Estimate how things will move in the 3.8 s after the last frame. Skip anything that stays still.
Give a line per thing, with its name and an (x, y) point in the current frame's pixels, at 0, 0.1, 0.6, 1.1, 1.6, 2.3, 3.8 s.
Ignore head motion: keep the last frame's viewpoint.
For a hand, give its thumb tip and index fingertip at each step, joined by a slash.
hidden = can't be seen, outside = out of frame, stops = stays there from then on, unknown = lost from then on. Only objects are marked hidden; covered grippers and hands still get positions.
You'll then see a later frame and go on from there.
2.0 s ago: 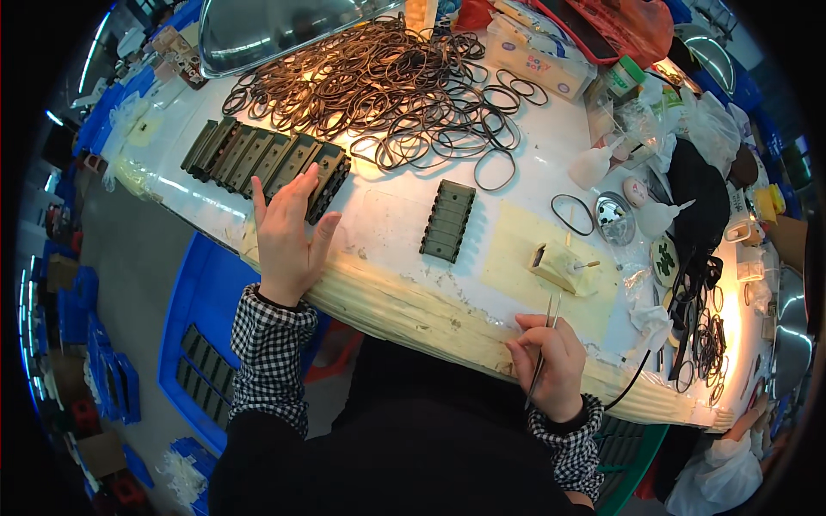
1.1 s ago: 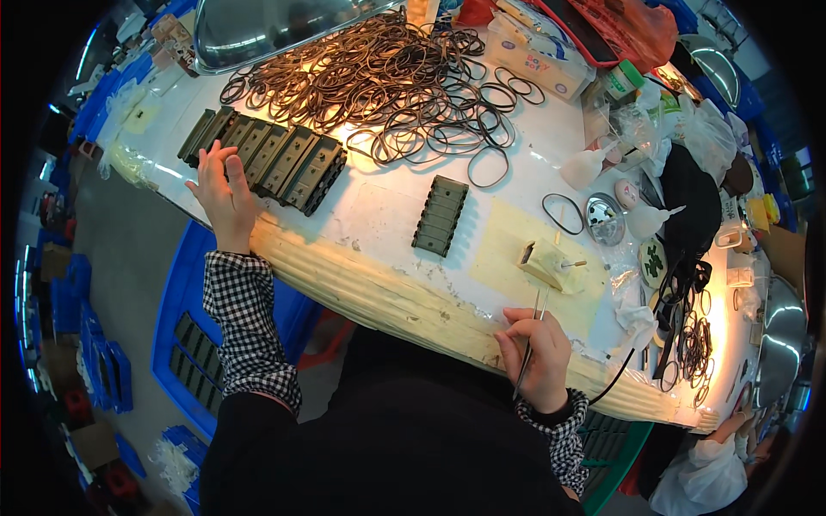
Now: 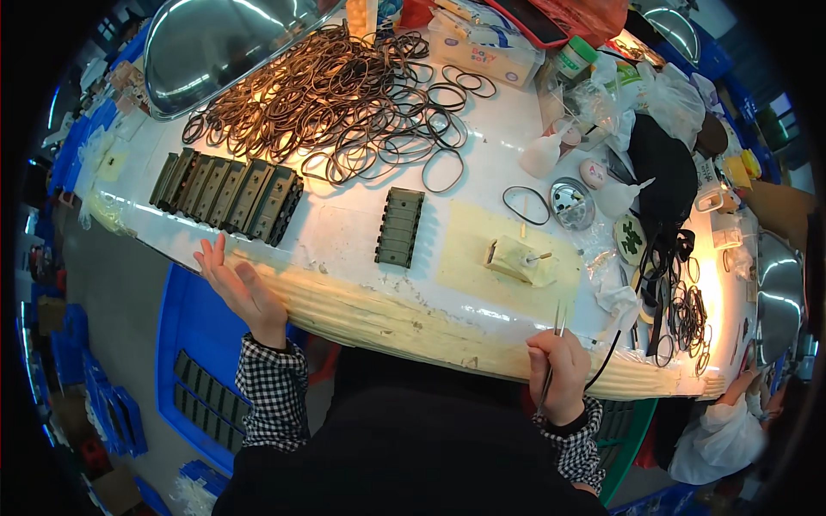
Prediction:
metal tweezers: (551, 357) (577, 362) (575, 370) (573, 377) (571, 379) (571, 379) (570, 372)
stack of green toy tank hulls: hidden hidden hidden (185, 366) (194, 326) (227, 311) (210, 303)
left hand: (230, 261)/(213, 234) (239, 253)/(218, 232) (206, 279)/(195, 276) (198, 348)/(179, 358) (209, 317)/(187, 316) (242, 299)/(221, 304) (221, 303)/(194, 302)
right hand: (528, 345)/(536, 343) (555, 347)/(563, 346) (545, 356)/(556, 358) (564, 346)/(570, 349) (561, 348)/(568, 353) stops

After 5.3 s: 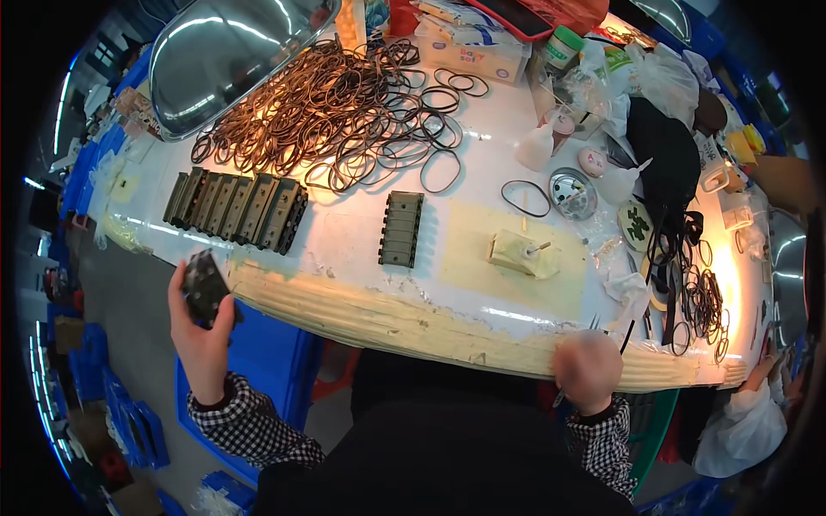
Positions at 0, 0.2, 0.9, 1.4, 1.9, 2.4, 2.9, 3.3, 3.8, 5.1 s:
metal tweezers: (590, 330) (591, 334) (570, 362) (570, 362) (664, 327) hidden hidden hidden (705, 222) (657, 347)
stack of green toy tank hulls: (206, 289) (345, 223) (355, 222) stops
left hand: (226, 298)/(190, 260) (353, 250)/(331, 176) (332, 185)/(316, 149) (320, 188)/(315, 163) (352, 207)/(342, 177) (449, 222)/(462, 214) (446, 242)/(458, 228) (449, 236)/(460, 218) (443, 232)/(450, 214) (424, 196)/(427, 181)
right hand: (562, 348)/(572, 350) (563, 349)/(572, 353) (556, 357)/(570, 354) (558, 359)/(571, 352) (641, 298)/(653, 297) (513, 19)/(534, 6) (490, 18)/(516, 3) outside (655, 230)/(697, 214) (675, 312)/(667, 315)

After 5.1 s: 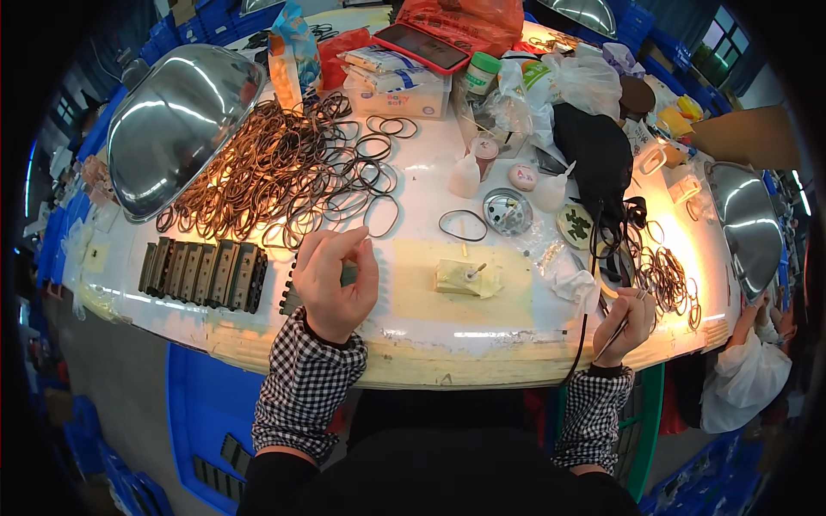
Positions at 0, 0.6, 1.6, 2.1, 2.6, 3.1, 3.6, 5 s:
metal tweezers: (617, 329) (625, 335) hidden hidden hidden hidden hidden (510, 339)
green toy tank hull: (348, 273) (348, 273) (348, 273) (348, 273) (361, 272) (373, 275) (379, 303) (371, 336)
black rubber track loop: hidden hidden (691, 283) (689, 265) (698, 257) (702, 245) (625, 265) (436, 339)
left hand: (363, 241)/(361, 229) (374, 264)/(356, 256) (378, 281)/(357, 283) (380, 279)/(354, 261) (375, 279)/(361, 250) (383, 280)/(364, 251) (342, 299)/(376, 261) (395, 333)/(397, 294)
right hand: (627, 293)/(621, 297) (628, 301)/(629, 303) (692, 290)/(695, 291) (689, 256)/(693, 259) (695, 247)/(700, 244) (705, 247)/(707, 247) (645, 261)/(646, 251) (458, 333)/(450, 314)

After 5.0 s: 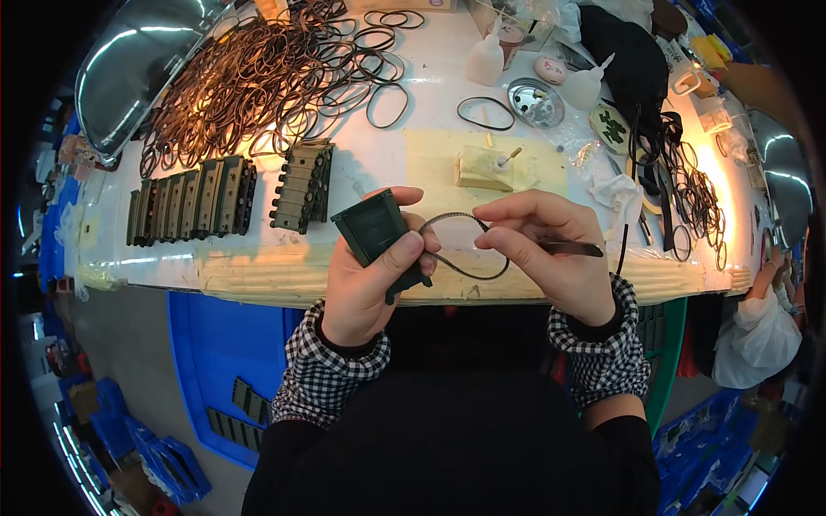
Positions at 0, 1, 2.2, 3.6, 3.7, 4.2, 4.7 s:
metal tweezers: (555, 246) (550, 236) (557, 236) (538, 264) (540, 257) (533, 243) (538, 240)
green toy tank hull: (382, 244) (396, 258) (385, 247) (405, 252) (403, 252) (392, 243) (429, 251)
left hand: (413, 238)/(413, 191) (433, 261)/(435, 208) (404, 234)/(413, 197) (443, 260)/(439, 215) (440, 254)/(436, 211) (408, 217)/(422, 195) (435, 227)/(443, 204)
right hand: (492, 237)/(480, 215) (494, 217)/(489, 205) (504, 223)/(501, 222) (481, 237)/(471, 218) (482, 235)/(476, 220) (474, 242)/(469, 240) (483, 231)/(485, 229)

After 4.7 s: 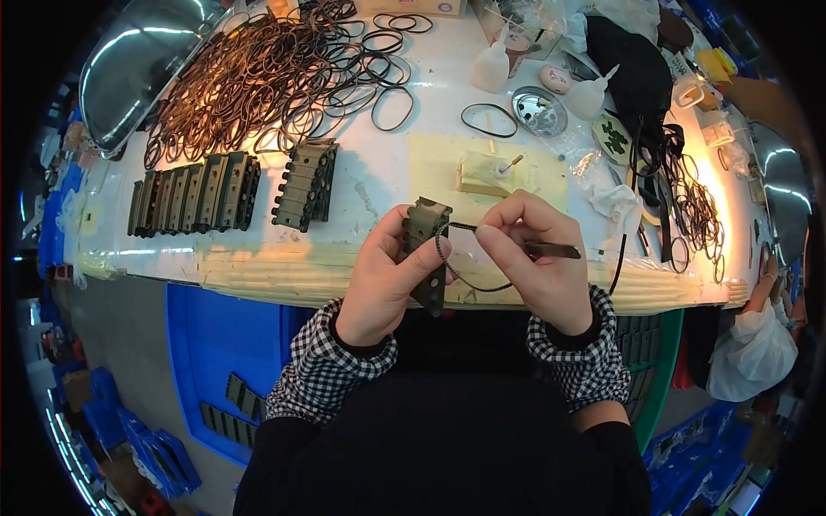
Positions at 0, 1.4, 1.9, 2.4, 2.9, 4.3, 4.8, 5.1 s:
metal tweezers: (536, 248) (501, 240) (506, 251) (484, 271) (475, 271) (492, 279) (504, 272) (445, 339)
green toy tank hull: (427, 254) (427, 249) (422, 243) (419, 245) (413, 243) (412, 238) (416, 241) (419, 237)
black rubber track loop: (472, 255) (445, 243) (427, 234) (417, 229) (413, 229) (439, 237) (443, 238) (398, 228)
left hand: (434, 231)/(443, 209) (420, 231)/(426, 218) (406, 223)/(418, 209) (400, 226)/(415, 205) (396, 227)/(411, 202) (420, 240)/(419, 213) (427, 244)/(426, 216) (384, 216)/(420, 202)
right hand: (481, 236)/(483, 235) (458, 232)/(461, 236) (453, 235)/(448, 212) (445, 238)/(440, 216) (439, 236)/(434, 216) (441, 258)/(454, 266) (444, 248)/(450, 249) (397, 290)/(412, 278)

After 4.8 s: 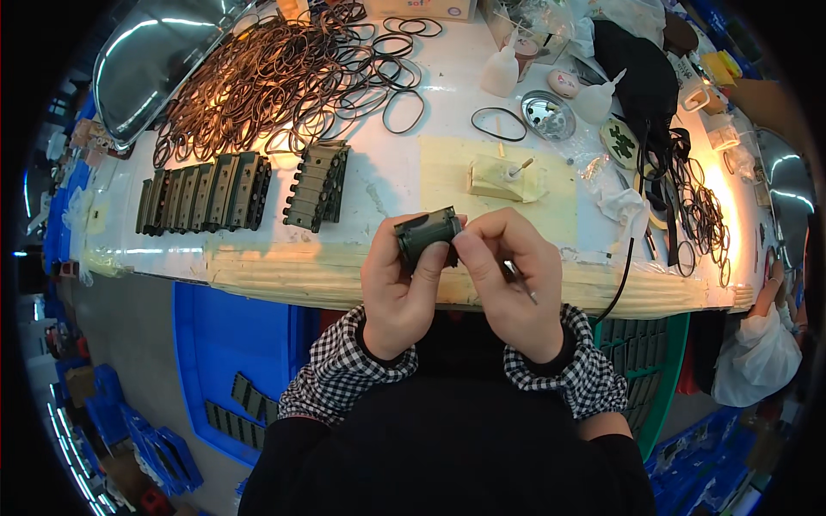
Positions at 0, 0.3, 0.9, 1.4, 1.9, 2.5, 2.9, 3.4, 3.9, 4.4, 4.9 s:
metal tweezers: (515, 272) (455, 339) (459, 341) (487, 310) (503, 281) (501, 286) (509, 284) (465, 329) (456, 338) (452, 342) (444, 352)
green toy tank hull: (427, 241) (430, 237) (423, 240) (426, 249) (423, 251) (427, 247) (421, 245) (408, 249) (406, 250) stops
black rubber track loop: (454, 239) (410, 228) (403, 229) (414, 240) (412, 241) (451, 238) (447, 240) (426, 252) (422, 254) (417, 255) (409, 261)
left hand: (439, 244)/(437, 216) (396, 217)/(431, 203) (390, 221)/(428, 215) (406, 231)/(433, 209) (401, 238)/(423, 217) (445, 250)/(442, 219) (442, 256)/(439, 219) (410, 250)/(433, 229) (408, 252)/(429, 239) (396, 243)/(427, 240) (386, 248)/(415, 247)
right hand: (455, 248)/(461, 249) (408, 290)/(424, 278) (419, 282)/(428, 267) (454, 251)/(449, 219) (452, 248)/(441, 223) (443, 269)/(462, 274) (457, 270)/(470, 273) (428, 284)/(446, 283) (422, 285)/(440, 284) (421, 286)/(435, 285) (414, 297)/(426, 293)

